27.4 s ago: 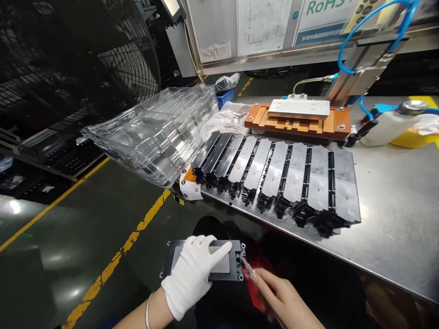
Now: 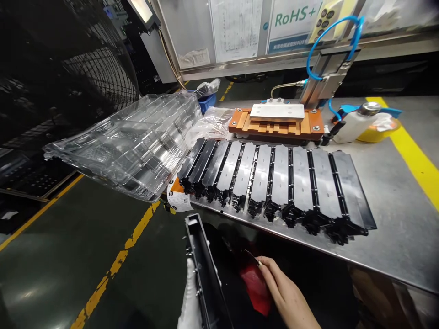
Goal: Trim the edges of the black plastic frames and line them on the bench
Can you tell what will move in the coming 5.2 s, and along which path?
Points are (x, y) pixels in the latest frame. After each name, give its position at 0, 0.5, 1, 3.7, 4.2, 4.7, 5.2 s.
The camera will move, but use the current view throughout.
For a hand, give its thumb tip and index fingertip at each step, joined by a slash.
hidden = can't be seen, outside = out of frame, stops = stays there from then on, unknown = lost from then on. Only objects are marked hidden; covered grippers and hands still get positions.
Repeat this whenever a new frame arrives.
black plastic frame: (207, 276) hidden hidden (196, 276) (242, 298) (243, 294) (242, 293)
metal utility knife: (257, 260) (251, 249) (248, 255) (255, 283) (275, 274) (271, 271) (268, 275)
right hand: (261, 268)/(253, 259) (257, 255)/(248, 244) (253, 261)/(247, 251) (255, 288)/(243, 285) (262, 283)/(280, 295) (276, 274)/(277, 293) (272, 274)/(267, 288)

